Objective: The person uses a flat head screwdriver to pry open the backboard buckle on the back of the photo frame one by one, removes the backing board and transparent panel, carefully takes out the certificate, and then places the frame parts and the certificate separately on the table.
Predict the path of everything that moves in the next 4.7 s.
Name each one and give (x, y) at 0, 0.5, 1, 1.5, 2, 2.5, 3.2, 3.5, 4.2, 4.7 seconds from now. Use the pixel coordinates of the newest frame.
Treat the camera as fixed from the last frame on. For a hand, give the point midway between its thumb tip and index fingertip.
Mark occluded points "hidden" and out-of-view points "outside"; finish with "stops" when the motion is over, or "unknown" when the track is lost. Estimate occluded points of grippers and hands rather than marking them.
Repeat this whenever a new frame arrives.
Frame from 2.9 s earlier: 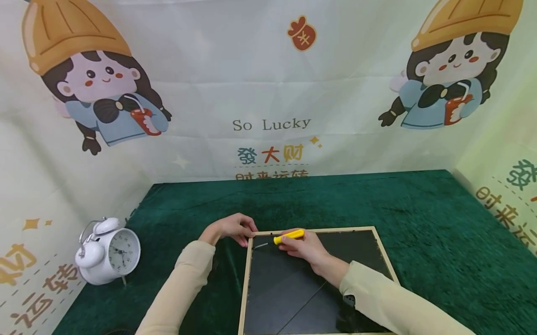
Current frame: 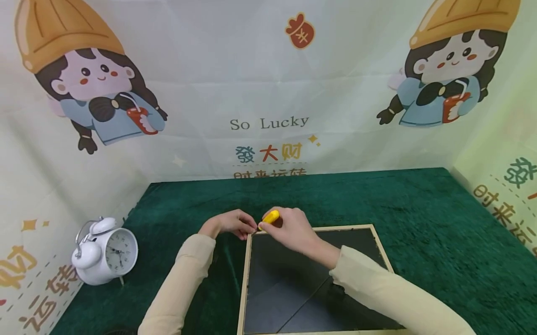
yellow-handled flat head screwdriver: (267, 221) (289, 260) (283, 281) (282, 280) (282, 278) (283, 278) (281, 277) (278, 277) stops
right hand: (256, 221) (282, 249) (279, 269) (278, 270) (278, 268) (278, 268) (276, 267) (273, 269) (275, 266) (270, 264)

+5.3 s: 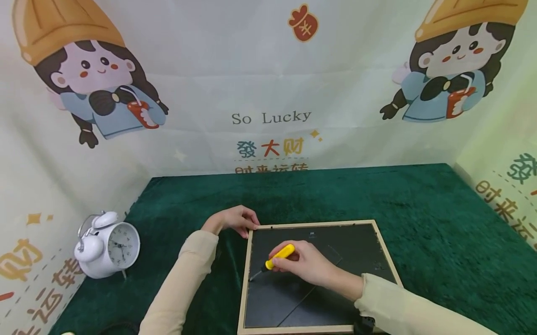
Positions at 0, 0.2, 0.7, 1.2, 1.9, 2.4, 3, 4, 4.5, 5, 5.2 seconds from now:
yellow-handled flat head screwdriver: (271, 263) (276, 263) (267, 267) (257, 257) (263, 254) (262, 264) (243, 254) (248, 250) (266, 235) (340, 220) (365, 219)
right hand: (265, 252) (270, 253) (257, 260) (245, 256) (251, 248) (249, 259) (234, 256) (237, 252) (254, 232) (327, 213) (351, 209)

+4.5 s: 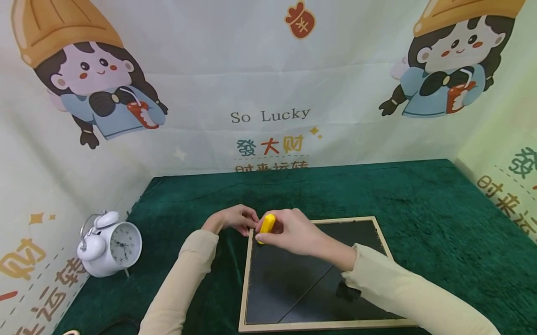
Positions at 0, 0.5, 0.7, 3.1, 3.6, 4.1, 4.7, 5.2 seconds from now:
yellow-handled flat head screwdriver: (264, 232) (338, 216) (364, 215) hidden (466, 260) stops
right hand: (253, 229) (326, 210) (350, 206) unknown

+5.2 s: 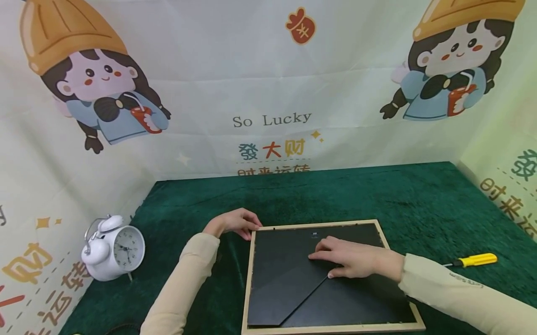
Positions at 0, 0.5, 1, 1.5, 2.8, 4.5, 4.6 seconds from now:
black backing board with stand: (323, 273) (327, 266) (334, 268) (335, 268) (371, 239) (435, 205) (435, 205)
right hand: (308, 259) (310, 252) (317, 253) (355, 217) (416, 211) (489, 224) (488, 224)

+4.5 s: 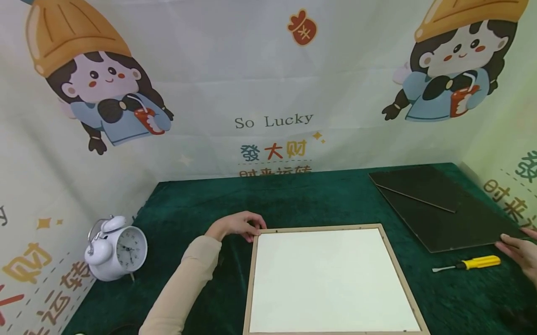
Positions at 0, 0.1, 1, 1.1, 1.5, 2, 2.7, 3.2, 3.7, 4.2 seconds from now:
white paper certificate: (327, 279) (327, 279) (327, 279) (327, 279) (327, 279) (327, 279) (327, 279) (328, 278) (329, 276) (344, 284)

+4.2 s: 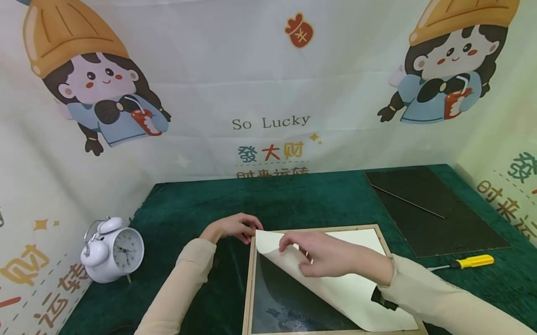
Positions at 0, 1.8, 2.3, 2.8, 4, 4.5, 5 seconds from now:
white paper certificate: (340, 282) hidden (399, 205) (348, 190) (307, 195) (306, 200) hidden

